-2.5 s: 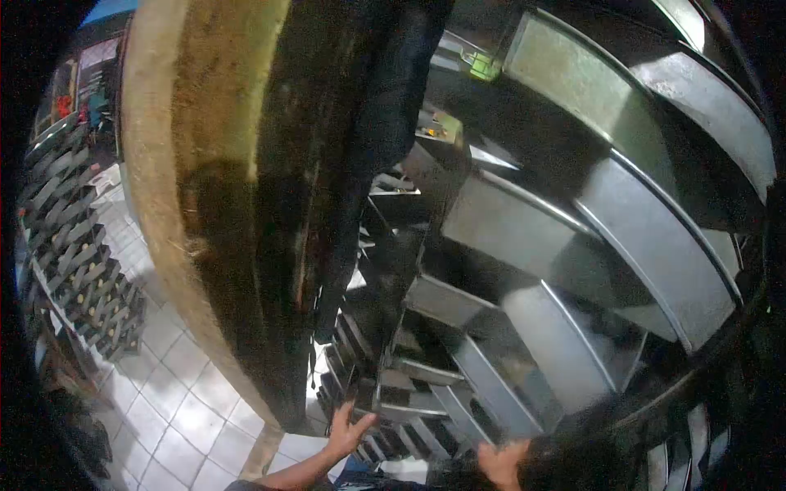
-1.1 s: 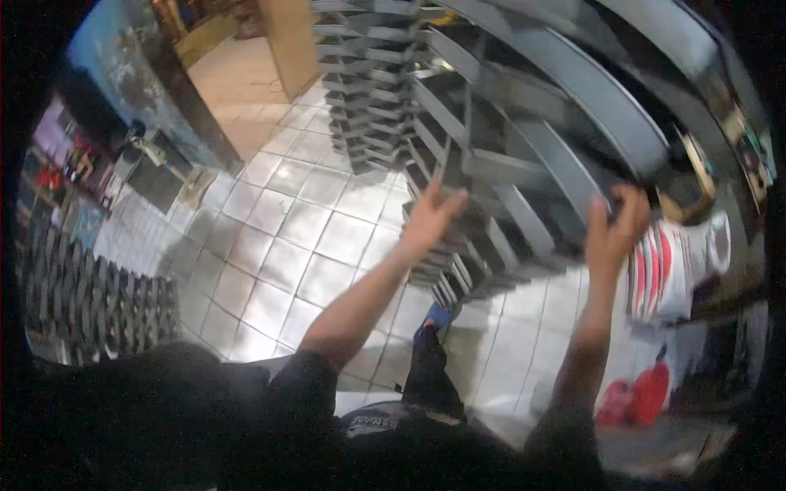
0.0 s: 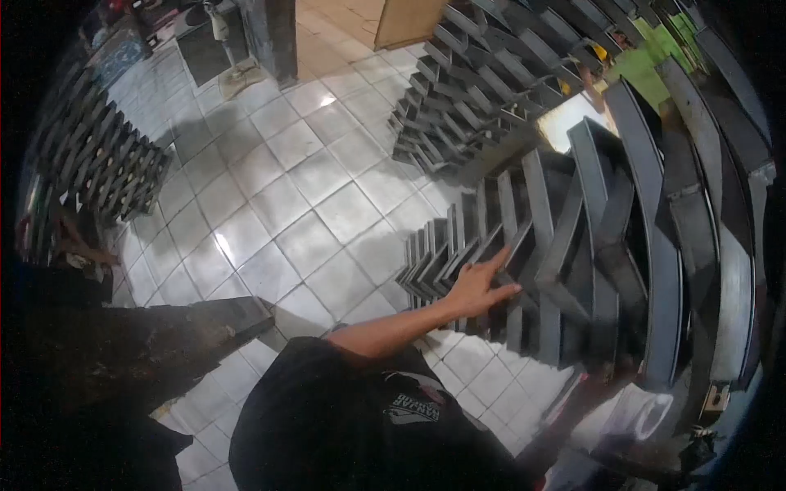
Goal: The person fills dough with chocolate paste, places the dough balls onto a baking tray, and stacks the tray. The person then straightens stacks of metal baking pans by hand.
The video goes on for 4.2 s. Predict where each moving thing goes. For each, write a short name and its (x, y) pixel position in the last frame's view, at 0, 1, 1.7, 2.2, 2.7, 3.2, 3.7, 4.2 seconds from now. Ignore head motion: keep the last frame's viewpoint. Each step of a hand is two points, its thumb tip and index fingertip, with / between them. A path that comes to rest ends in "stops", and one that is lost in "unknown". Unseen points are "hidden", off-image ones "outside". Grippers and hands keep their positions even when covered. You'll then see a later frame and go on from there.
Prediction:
left hand: (516, 292)/(506, 247) (318, 251)/(312, 249) (238, 192)/(240, 201) (262, 66)/(261, 71) outside/(350, 3) outside/(425, 3) (479, 19)/(476, 23) (546, 47)/(547, 55)
right hand: (613, 364)/(630, 358) (442, 372)/(443, 367) (391, 99)/(393, 104) (373, 80)/(371, 83) (399, 55)/(402, 58) (428, 37)/(427, 39) (439, 62)/(438, 66) (535, 3)/(539, 9)

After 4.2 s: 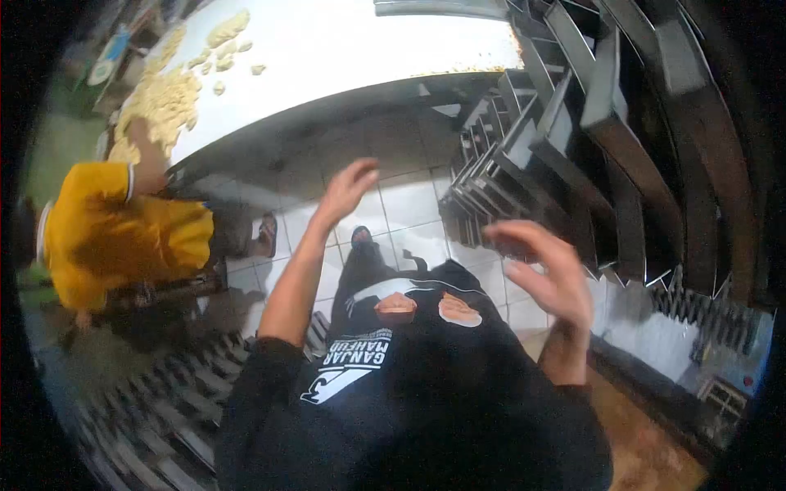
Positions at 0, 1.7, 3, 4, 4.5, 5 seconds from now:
tall stack of metal baking pans: (596, 153) hidden (693, 162) (720, 171) (728, 182) (713, 193)

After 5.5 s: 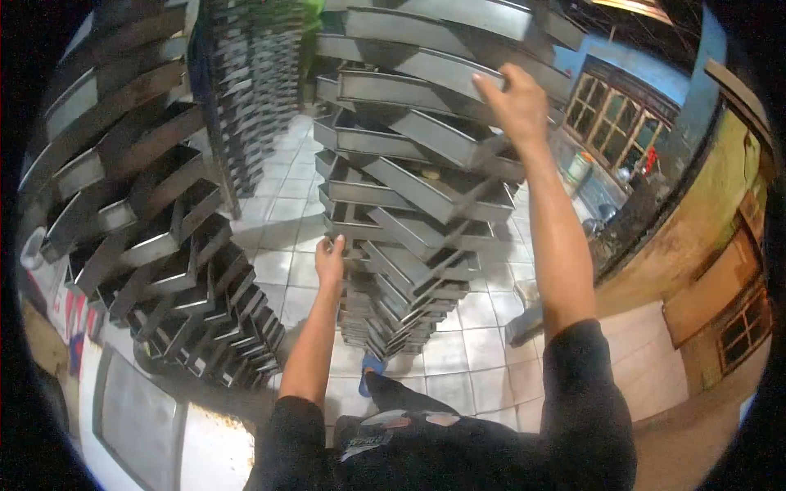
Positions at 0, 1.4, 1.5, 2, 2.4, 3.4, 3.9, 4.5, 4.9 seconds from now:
tall stack of metal baking pans: (418, 178) (417, 144) (425, 131) (441, 78) (434, 88) (445, 100) (436, 114) (441, 72) (439, 73)
left hand: (340, 239)/(331, 240) (320, 248)/(319, 251) (330, 220)/(328, 223) (367, 141)/(363, 148) (363, 148)/(362, 153) (408, 132)/(407, 135) (413, 135)/(404, 135) (407, 132)/(398, 135) (407, 139)/(398, 136)
right hand: (477, 80)/(499, 79) (456, 56)/(467, 47) (456, 57)/(466, 49) (455, 63)/(467, 59) (450, 60)/(460, 56) (476, 71)/(483, 68) (473, 78)/(480, 73) (470, 71)/(477, 69) (469, 69)/(476, 68)

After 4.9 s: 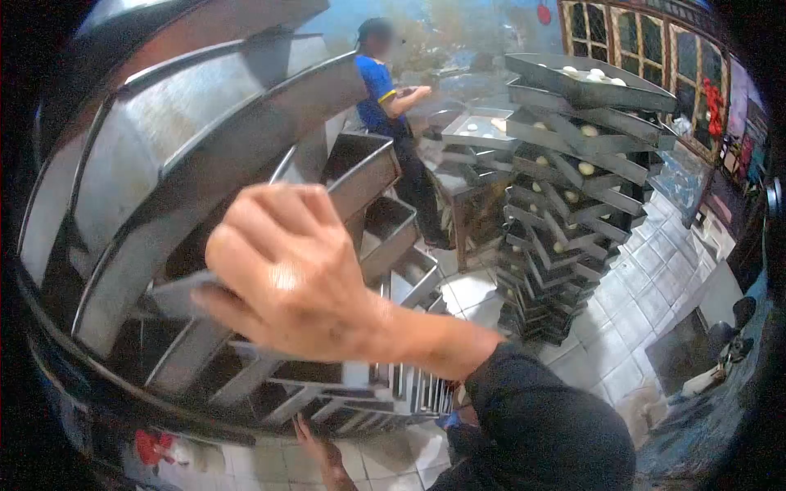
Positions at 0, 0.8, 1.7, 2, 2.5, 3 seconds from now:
tall stack of metal baking pans: (252, 245) (268, 232) hidden hidden (282, 189) (264, 172)
left hand: (313, 421)/(299, 410) (274, 354)/(273, 347) unknown
right hand: (213, 293)/(230, 257) (224, 194)/(238, 168) unknown

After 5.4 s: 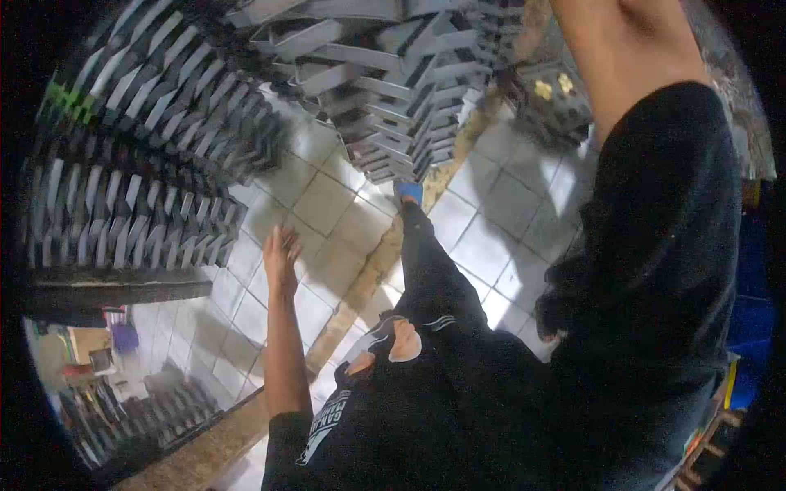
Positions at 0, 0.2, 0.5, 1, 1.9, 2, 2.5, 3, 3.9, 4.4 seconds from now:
tall stack of metal baking pans: hidden hidden hidden hidden (317, 76) (311, 100) (311, 100) (311, 100) hidden hidden

